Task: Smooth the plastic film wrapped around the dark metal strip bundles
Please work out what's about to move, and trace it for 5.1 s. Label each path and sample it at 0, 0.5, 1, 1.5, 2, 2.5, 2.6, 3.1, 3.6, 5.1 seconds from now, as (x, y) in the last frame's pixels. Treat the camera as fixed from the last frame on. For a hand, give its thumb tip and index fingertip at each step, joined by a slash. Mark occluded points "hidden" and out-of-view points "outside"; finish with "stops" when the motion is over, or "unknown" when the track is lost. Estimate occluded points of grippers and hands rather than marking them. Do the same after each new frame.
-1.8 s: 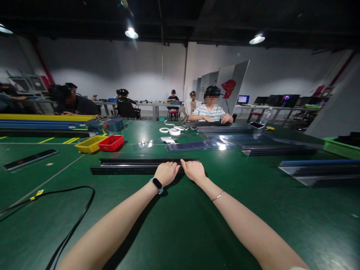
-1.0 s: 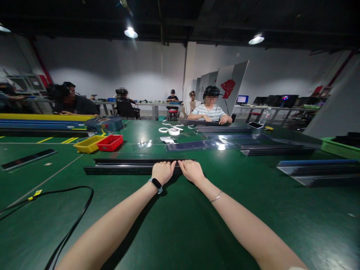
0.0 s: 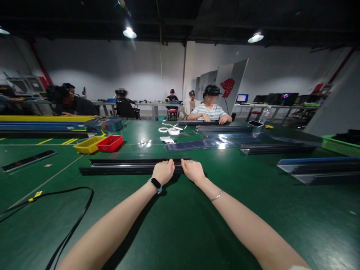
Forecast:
dark metal strip bundle: (138, 167) (139, 166) (136, 166) (136, 166) (136, 166) (136, 167) (135, 167) (135, 167) (134, 166) (128, 167)
clear plastic film sleeve: (143, 162) (143, 162) (140, 162) (140, 161) (141, 162) (140, 162) (140, 162) (139, 162) (138, 162) (132, 162)

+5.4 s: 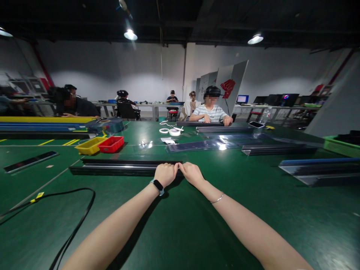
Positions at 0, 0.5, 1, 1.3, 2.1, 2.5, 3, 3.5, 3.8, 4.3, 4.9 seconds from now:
dark metal strip bundle: (128, 167) (140, 166) (141, 167) (144, 167) (157, 167) (160, 167) (164, 167) (178, 166) (178, 166) (180, 166) (195, 162)
clear plastic film sleeve: (133, 163) (142, 162) (143, 162) (146, 163) (156, 162) (158, 162) (159, 163) (163, 162) (163, 163) (164, 162) (161, 161)
left hand: (178, 165)/(173, 170) (171, 161)/(166, 167) (173, 162)/(167, 168) (177, 163)/(172, 168) (173, 162)/(168, 169) (174, 163)/(169, 168) (174, 163)/(170, 167) (171, 163)/(167, 168) stops
right hand: (180, 166)/(182, 168) (190, 160)/(193, 164) (182, 161)/(186, 165) (182, 161)/(185, 167) (195, 158)/(199, 164) (181, 160)/(185, 165) (183, 161)/(186, 165) (197, 158)/(200, 164) (191, 159)/(194, 164) (182, 161)/(185, 165) (199, 157)/(202, 163)

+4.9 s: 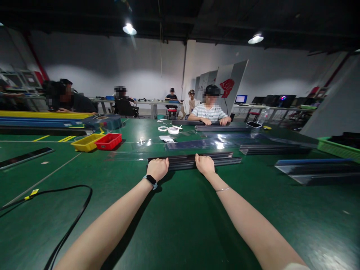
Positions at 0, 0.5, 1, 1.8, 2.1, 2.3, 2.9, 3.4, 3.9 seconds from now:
dark metal strip bundle: (193, 161) (193, 162) (199, 162) (207, 161) (211, 160) (212, 161) (220, 162) (223, 161) (232, 158)
right hand: (197, 156)/(200, 162) (182, 159)/(186, 164) (189, 156)/(193, 162) (179, 160)/(182, 164) (186, 159)/(189, 163) (188, 160)/(190, 161) (192, 157)/(195, 163) (182, 161)/(187, 164) (193, 158)/(197, 161)

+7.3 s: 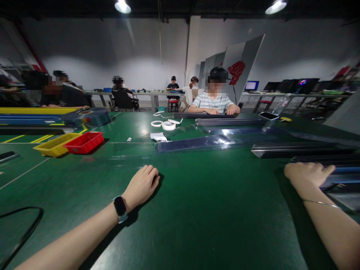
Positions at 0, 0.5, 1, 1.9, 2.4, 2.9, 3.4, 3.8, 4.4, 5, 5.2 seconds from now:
dark metal strip bundle: (298, 151) (298, 151) (298, 151) (273, 157) (201, 176) (200, 181) (189, 188) (190, 189) (188, 190) (179, 196) (180, 195)
clear plastic film sleeve: (147, 163) (147, 163) (147, 163) (147, 163) (142, 160) (140, 161) (140, 162) (147, 161) (179, 176) (183, 182) (185, 184)
left hand: (159, 177)/(157, 179) (157, 178)/(156, 179) (157, 178)/(156, 180) (155, 177)/(154, 179) (108, 166)/(108, 158) (105, 170)/(106, 162) (103, 164)/(104, 163) (115, 159)/(116, 168) (145, 201)/(140, 199) (132, 215)/(144, 202) (133, 222)/(147, 206)

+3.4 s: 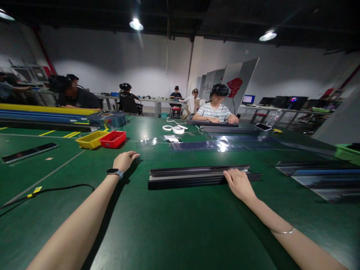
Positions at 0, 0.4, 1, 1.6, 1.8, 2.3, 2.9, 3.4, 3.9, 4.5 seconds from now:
dark metal strip bundle: (204, 177) (205, 178) (206, 177) (203, 173) stops
clear plastic film sleeve: (160, 157) (168, 156) (195, 168) (199, 172) stops
left hand: (139, 155)/(137, 155) (153, 150)/(150, 158) (183, 175)/(176, 176) (173, 185)/(180, 178) (175, 188)/(182, 180) (174, 186)/(181, 176) (175, 185)/(177, 177) (174, 184)/(176, 178) stops
right hand: (226, 174)/(227, 179) (226, 175)/(227, 179) (227, 174)/(225, 171) (216, 176)/(211, 172) (217, 178)/(214, 174) (218, 177)/(212, 175) (220, 176)/(215, 175) stops

